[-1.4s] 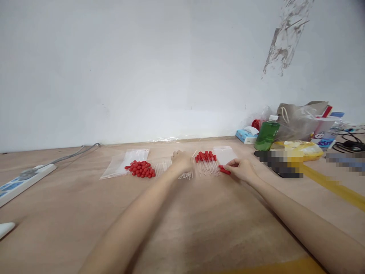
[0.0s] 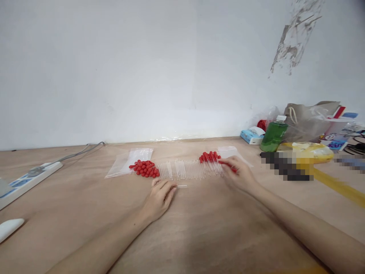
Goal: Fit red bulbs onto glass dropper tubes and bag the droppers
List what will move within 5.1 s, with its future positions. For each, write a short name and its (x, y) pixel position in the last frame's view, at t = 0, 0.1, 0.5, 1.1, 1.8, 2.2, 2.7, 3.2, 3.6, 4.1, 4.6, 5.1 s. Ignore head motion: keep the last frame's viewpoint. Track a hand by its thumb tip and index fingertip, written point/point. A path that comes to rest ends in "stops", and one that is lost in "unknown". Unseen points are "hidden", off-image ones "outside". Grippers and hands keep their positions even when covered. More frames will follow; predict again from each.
red rubber bulb: (223, 163) (206, 175) (192, 182) (195, 189) (194, 187) (211, 151) (203, 150) (201, 156) stops
glass dropper tube: (178, 186) (178, 186) (178, 185) (182, 190) (182, 189) (210, 168) (204, 164) (205, 166) (207, 168) (207, 168) hidden hidden
red rubber bulb: hidden hidden hidden hidden hidden hidden hidden hidden (232, 170) (231, 169) (223, 164) (195, 179)
left hand: (174, 189)/(178, 188) (174, 189)/(178, 188) (174, 189)/(180, 185) (176, 193)/(184, 190) (181, 195)/(186, 187) (190, 179)/(189, 174) (201, 166)/(197, 162) (201, 162)/(198, 159) (201, 164)/(195, 160) (175, 182)/(178, 182) (175, 184)/(179, 185) (176, 185)/(179, 186)
right hand: (224, 166)/(218, 162) (208, 177)/(201, 175) (193, 186)/(186, 184) (193, 193)/(189, 193) (191, 190)/(187, 187) (209, 146)/(209, 149) (198, 150)/(200, 151) (210, 151)/(210, 153) (230, 165)/(234, 166) (230, 166)/(232, 168) (224, 163)/(223, 167) (194, 184)/(191, 184)

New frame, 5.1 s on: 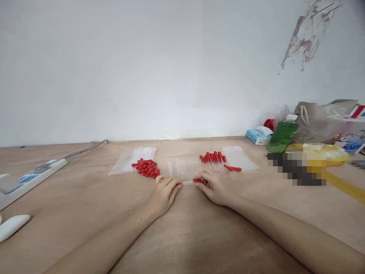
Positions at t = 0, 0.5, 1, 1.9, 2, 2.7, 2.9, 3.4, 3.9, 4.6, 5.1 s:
red rubber bulb: (199, 180) (200, 184) (200, 190) (211, 147) (206, 149) (203, 157) stops
glass dropper tube: (185, 183) (186, 185) (187, 189) (213, 162) (208, 164) (206, 169) (206, 169) hidden hidden hidden hidden
red rubber bulb: (237, 169) (237, 169) (237, 169) (237, 169) (237, 169) (237, 169) (237, 169) (239, 168) (240, 162) (195, 184) (197, 187)
glass dropper tube: hidden hidden hidden hidden hidden hidden hidden hidden (192, 158) (182, 183) (183, 188)
left hand: (179, 186)/(182, 186) (178, 187)/(187, 184) (180, 191)/(189, 188) (186, 193)/(189, 183) (186, 193)/(190, 188) (193, 176)/(195, 173) (200, 166)/(200, 164) (204, 166)/(199, 162) (191, 161)/(188, 165) (177, 188)/(183, 184) (174, 191)/(185, 186)
right hand: (197, 185)/(194, 184) (198, 187)/(194, 187) (197, 193)/(195, 194) (208, 141)/(207, 145) (203, 147)/(205, 148) (235, 161)/(236, 164) (238, 163)/(238, 166) (235, 168)/(233, 169) (238, 163)/(235, 162) (196, 187)/(192, 185) (195, 189)/(190, 189)

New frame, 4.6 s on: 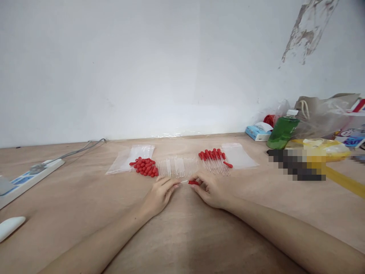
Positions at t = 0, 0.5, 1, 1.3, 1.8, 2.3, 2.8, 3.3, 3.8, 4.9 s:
red rubber bulb: (194, 183) (195, 186) (195, 189) (194, 188) (207, 150) (204, 150) (201, 155) stops
glass dropper tube: (181, 182) (182, 187) (182, 189) (181, 188) (206, 165) (206, 164) (205, 167) hidden hidden hidden
red rubber bulb: (228, 164) (228, 164) (228, 164) (228, 164) (228, 164) (227, 163) (227, 163) (230, 162) (229, 157) (193, 184)
glass dropper tube: hidden hidden hidden hidden hidden hidden hidden hidden (187, 161) (180, 185)
left hand: (176, 186)/(182, 182) (173, 190)/(184, 184) (175, 191)/(187, 186) (177, 190)/(187, 185) (182, 190)/(187, 184) (183, 193)/(186, 192) (186, 182)/(186, 181) (201, 167)/(197, 162) (186, 157)/(185, 161) (178, 188)/(185, 182)
right hand: (195, 185)/(191, 184) (194, 188)/(189, 188) (193, 192)/(190, 191) (191, 190)/(187, 189) (204, 145)/(205, 146) (201, 150)/(203, 150) (226, 157)/(226, 158) (229, 164)/(230, 164) (228, 159)/(228, 160) (194, 184)/(185, 182)

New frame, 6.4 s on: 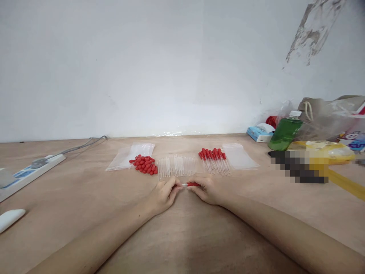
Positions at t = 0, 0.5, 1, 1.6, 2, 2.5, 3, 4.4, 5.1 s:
red rubber bulb: (193, 184) (202, 167) (212, 149) hidden hidden hidden hidden hidden hidden
glass dropper tube: (180, 185) (188, 175) (214, 162) hidden hidden hidden hidden hidden hidden
red rubber bulb: hidden hidden hidden hidden hidden hidden (155, 156) (176, 182) (178, 189)
glass dropper tube: hidden hidden hidden hidden (192, 162) (189, 181) (192, 181) (191, 181) (192, 187)
left hand: (180, 187)/(180, 189) (178, 185)/(178, 171) (179, 187)/(182, 176) (170, 174)/(168, 169) (151, 156)/(149, 157) (155, 159)/(153, 157) (156, 157)/(157, 157) (180, 184)/(176, 180) (184, 190)/(186, 188)
right hand: (190, 188)/(186, 187) (198, 170)/(200, 164) (209, 145)/(210, 144) (194, 168)/(196, 166) (194, 165)/(197, 170) (193, 189)/(197, 190) (193, 187)/(196, 189) (197, 184)/(194, 187) (197, 188)/(194, 191)

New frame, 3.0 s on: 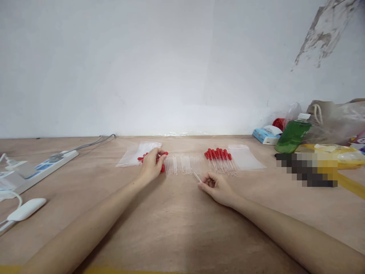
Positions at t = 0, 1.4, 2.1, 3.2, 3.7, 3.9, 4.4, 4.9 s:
red rubber bulb: (164, 154) (186, 178) (187, 185) (190, 185) (206, 151) (205, 154) stops
glass dropper tube: (198, 179) (198, 178) (199, 185) (199, 187) (206, 162) hidden hidden hidden
red rubber bulb: hidden (159, 180) (159, 180) (159, 180) (159, 180) (160, 180) (157, 175) (152, 174)
left hand: (164, 154)/(165, 155) (188, 181)/(184, 177) (191, 187)/(193, 185) (190, 187)/(195, 182) (164, 185)/(164, 180) (161, 183)/(163, 179) (155, 175)/(154, 175) (150, 175)/(154, 176)
right hand: (200, 185)/(203, 187) (204, 182)/(201, 184) (203, 186)/(200, 188) (203, 190)/(201, 193) (209, 159)/(211, 166) (204, 158)/(208, 164) (200, 161)/(204, 165) (199, 161)/(201, 163)

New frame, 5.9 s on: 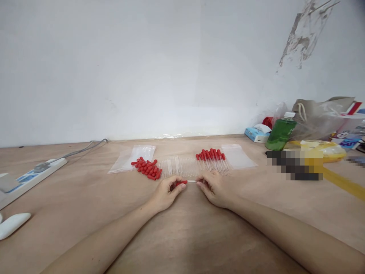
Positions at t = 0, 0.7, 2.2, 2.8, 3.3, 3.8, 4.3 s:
red rubber bulb: (181, 183) (182, 187) (199, 155) stops
glass dropper tube: (194, 182) (195, 186) (201, 165) hidden hidden hidden hidden
red rubber bulb: (154, 177) (154, 177) (154, 177) (154, 177) (151, 179) (148, 180) (148, 188)
red rubber bulb: hidden hidden hidden hidden (160, 171) (171, 172) (179, 183)
glass dropper tube: hidden hidden hidden hidden hidden (199, 153) (192, 182)
left hand: (185, 185)/(186, 185) (187, 188)/(188, 190) (182, 191)/(182, 193) (179, 185)/(178, 187) (164, 171)/(159, 170) (173, 173)/(173, 172) (185, 186)/(182, 188)
right hand: (200, 183)/(198, 185) (199, 185)/(195, 187) (200, 156)/(203, 162) (198, 163)/(201, 166) (198, 163)/(200, 167) (200, 154)/(200, 157) (199, 184)/(196, 185)

